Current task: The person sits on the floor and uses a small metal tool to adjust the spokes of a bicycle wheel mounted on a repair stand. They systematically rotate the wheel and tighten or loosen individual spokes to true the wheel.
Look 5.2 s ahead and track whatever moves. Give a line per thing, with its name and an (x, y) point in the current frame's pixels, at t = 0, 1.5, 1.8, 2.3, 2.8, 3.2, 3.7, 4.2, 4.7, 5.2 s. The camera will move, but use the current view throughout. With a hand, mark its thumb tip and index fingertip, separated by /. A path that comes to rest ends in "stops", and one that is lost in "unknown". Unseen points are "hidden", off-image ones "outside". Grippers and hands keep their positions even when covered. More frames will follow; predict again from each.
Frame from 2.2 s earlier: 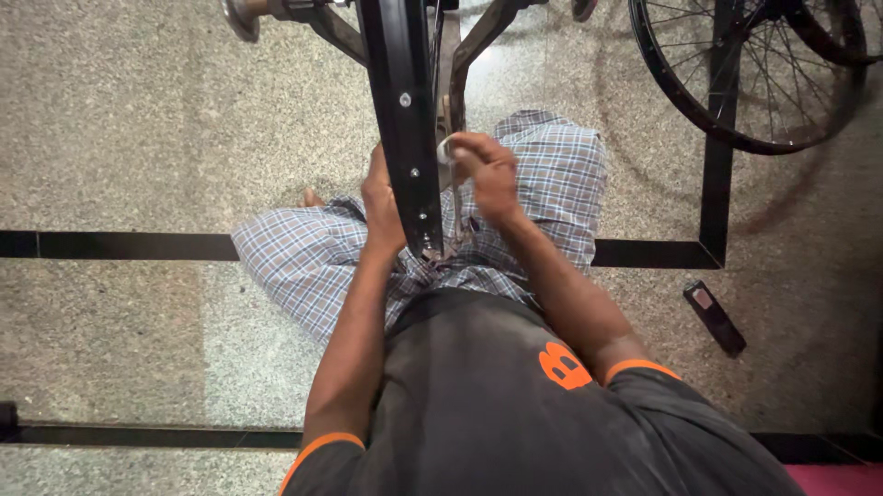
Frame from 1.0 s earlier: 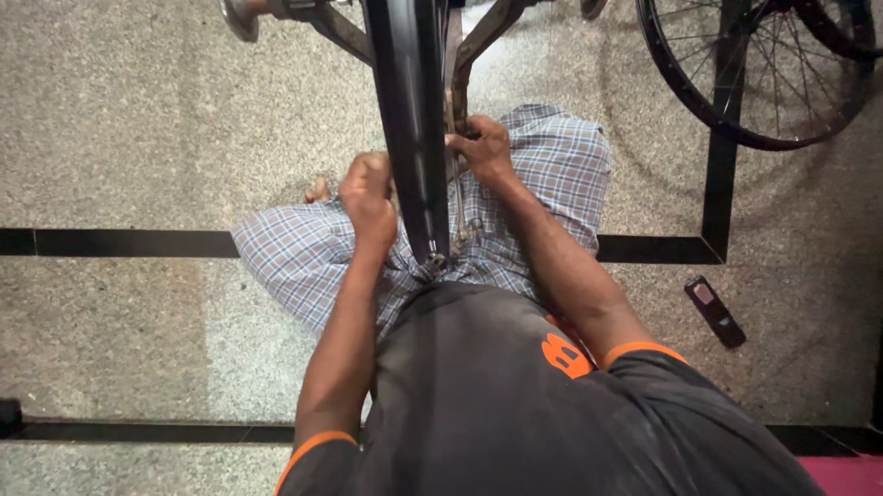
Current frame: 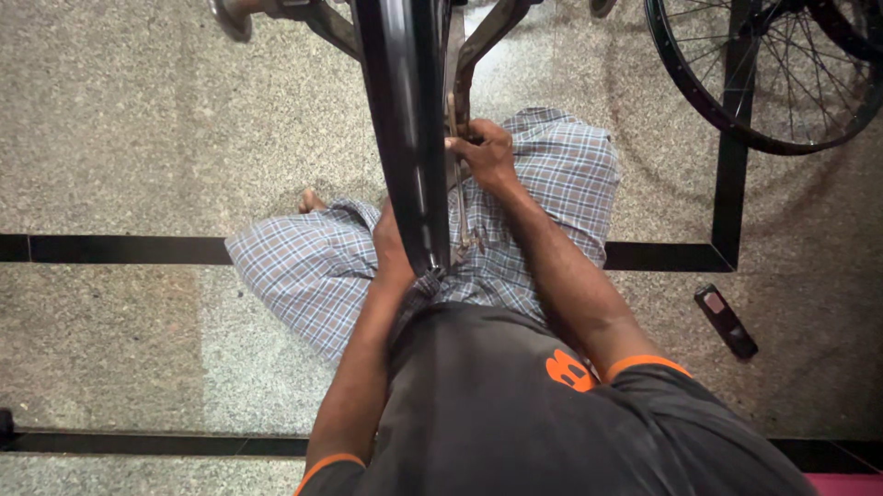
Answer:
black spoked bicycle wheel: (410, 113) (403, 113) (405, 112) (397, 111) (397, 108) (401, 113) (398, 112) (388, 111) (381, 119) (385, 118)
small round metal spoke wrench: hidden hidden hidden hidden hidden hidden hidden (476, 134) (426, 167) (441, 191)
left hand: (429, 217)/(421, 197) (428, 211)/(426, 201) (428, 209)/(424, 201) (428, 213)/(422, 202) (431, 257)/(427, 250) (431, 270)/(410, 261) (433, 241)/(428, 234) (417, 212)/(413, 198) (425, 183)/(423, 171) (451, 172)/(426, 176)
right hand: (446, 142)/(455, 135) (444, 144)/(455, 140) (442, 143)/(456, 142) (443, 144)/(454, 140) (445, 141)/(456, 139) (445, 141)/(456, 136) (446, 139)/(457, 136) (478, 133)/(477, 112) (433, 171)/(427, 161) (447, 210)/(448, 184)

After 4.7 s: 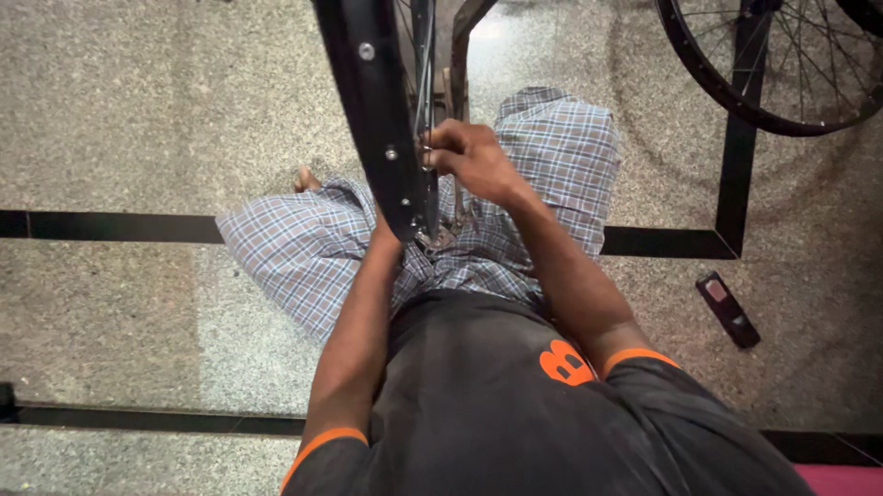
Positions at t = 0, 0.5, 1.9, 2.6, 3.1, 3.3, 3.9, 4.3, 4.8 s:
black spoked bicycle wheel: (382, 102) (385, 100) (388, 98) (390, 105) (393, 103) (382, 102) (388, 105) (387, 105) (416, 103)
small round metal spoke wrench: (426, 152) (441, 177) (460, 136) (435, 156) (436, 156) (428, 148) (431, 154) (435, 167) (441, 187)
left hand: (426, 168)/(424, 156) (451, 158)/(426, 162) (428, 125)/(425, 109) (428, 150)/(426, 143) (428, 156)/(422, 146) (423, 143)/(419, 143) (429, 151)/(425, 145) (447, 167)/(431, 147) (410, 201)/(441, 190)
right hand: (433, 156)/(428, 146) (446, 196)/(448, 169) (465, 145)/(457, 110) (440, 157)/(425, 142) (440, 163)/(432, 144) (434, 154)/(427, 138) (435, 160)/(437, 146) (447, 186)/(436, 160) (435, 246)/(450, 234)

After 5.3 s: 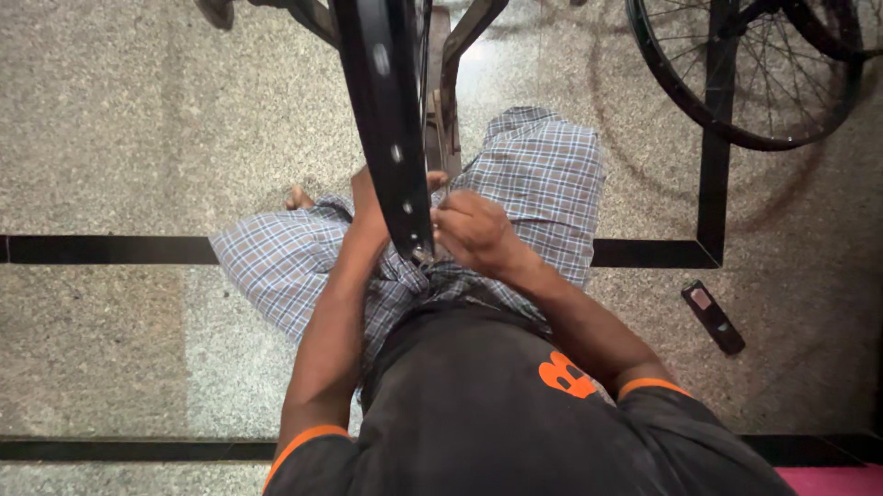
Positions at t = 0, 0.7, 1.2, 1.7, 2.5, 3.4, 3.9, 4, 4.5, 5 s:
black spoked bicycle wheel: (389, 107) (411, 97) (401, 106) (412, 116) stops
small round metal spoke wrench: (436, 216) (451, 204) (441, 148) hidden hidden hidden hidden hidden hidden hidden
left hand: (441, 187)/(423, 181) (439, 194)/(422, 179) (413, 156)/(395, 126) (399, 145)/(385, 118) (357, 178)/(390, 176) (422, 205)/(417, 182) (428, 199)/(415, 177) stops
right hand: (436, 234)/(431, 217) (450, 219)/(449, 209) (448, 156)/(440, 143) (439, 139)/(447, 130) (442, 136)/(453, 135) (439, 130)/(447, 124) stops

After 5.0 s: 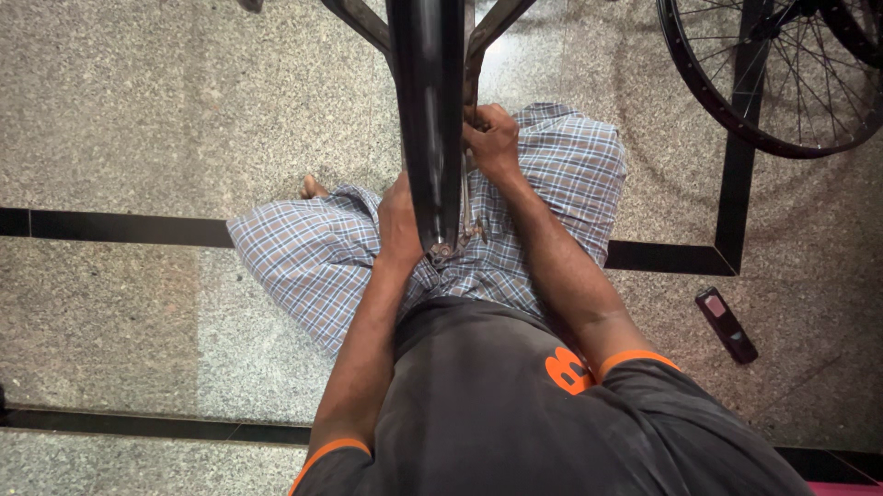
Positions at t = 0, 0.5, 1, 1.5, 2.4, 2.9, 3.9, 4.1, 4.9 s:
black spoked bicycle wheel: (429, 107) (428, 108) (431, 108) (427, 108) (395, 101) (400, 105) (410, 102) (402, 100) (396, 102)
small round metal spoke wrench: hidden hidden hidden hidden (450, 151) (447, 174) (454, 192) (447, 163) (461, 132)
left hand: (442, 192)/(431, 169) (442, 190)/(428, 163) (444, 193)/(437, 175) (436, 246)/(428, 238) (419, 163)/(419, 152) (448, 159)/(429, 176) (453, 195)/(449, 182) (450, 167)/(427, 163) (460, 125)/(437, 72)
right hand: (456, 120)/(468, 120) (457, 122)/(466, 117) (456, 118)/(467, 118) (457, 121)/(475, 121) (459, 153)/(455, 132) (457, 174)/(445, 168) (464, 207)/(453, 193) (453, 186)/(447, 166) (471, 130)/(468, 116)

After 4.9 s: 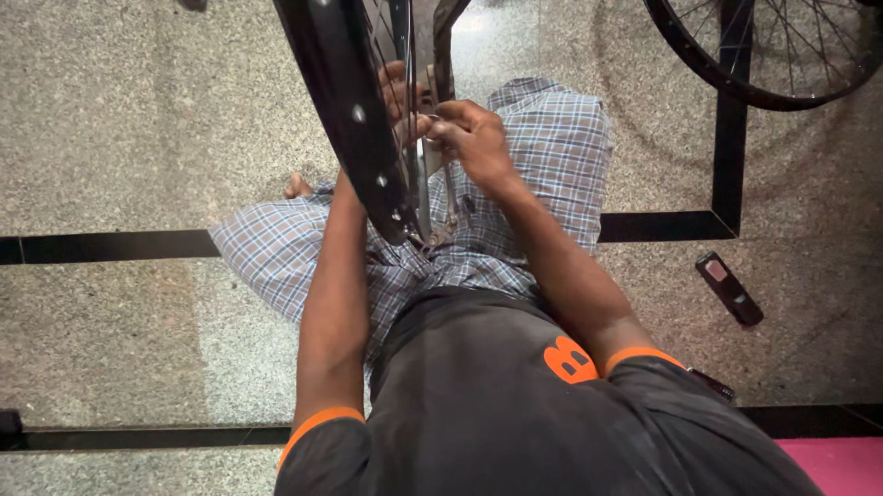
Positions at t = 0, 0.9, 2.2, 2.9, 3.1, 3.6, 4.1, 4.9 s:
black spoked bicycle wheel: (359, 102) (368, 97) (361, 111) (364, 49) (356, 26) (365, 21) (342, 31) (336, 6)
small round metal spoke wrench: (430, 127) (415, 150) (414, 201) (423, 171) (427, 160) (433, 138) hidden hidden
left hand: (426, 120)/(399, 68) (423, 154)/(416, 148) (360, 244)/(370, 221) (398, 228)/(355, 206) (400, 235)/(354, 209) (389, 200)/(339, 160) (345, 108)/(259, 40) (354, 106)/(264, 44)
right hand: (440, 124)/(437, 109) (420, 166)/(413, 134) (411, 251)/(346, 208) (417, 230)/(382, 188) (404, 219)/(395, 183) (404, 146)/(412, 114) (405, 175)/(402, 177) (393, 192)/(415, 187)

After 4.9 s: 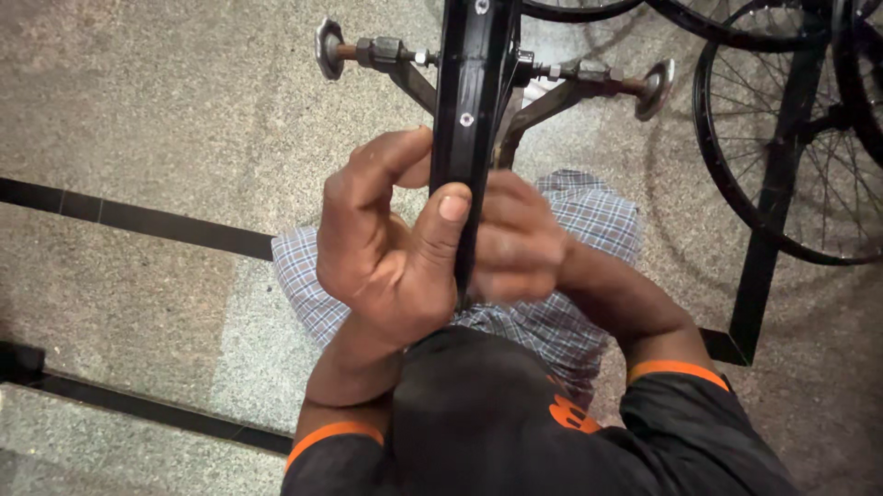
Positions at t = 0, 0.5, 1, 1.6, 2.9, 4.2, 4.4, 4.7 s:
black spoked bicycle wheel: (466, 127) (470, 131) (473, 186) (501, 231) (454, 150) (447, 145) stops
small round metal spoke wrench: hidden hidden (502, 211) hidden (534, 179) (526, 176) stops
left hand: (457, 193)/(409, 140) (454, 175)/(408, 125) (468, 163)/(425, 115) (507, 138)/(472, 152) (443, 185)/(446, 180) (453, 161)/(466, 155) stops
right hand: (454, 251)/(473, 252) (456, 248)/(462, 241) (489, 256)/(499, 234) (489, 335)/(465, 309) (543, 174)/(539, 162) (524, 177)/(529, 165) stops

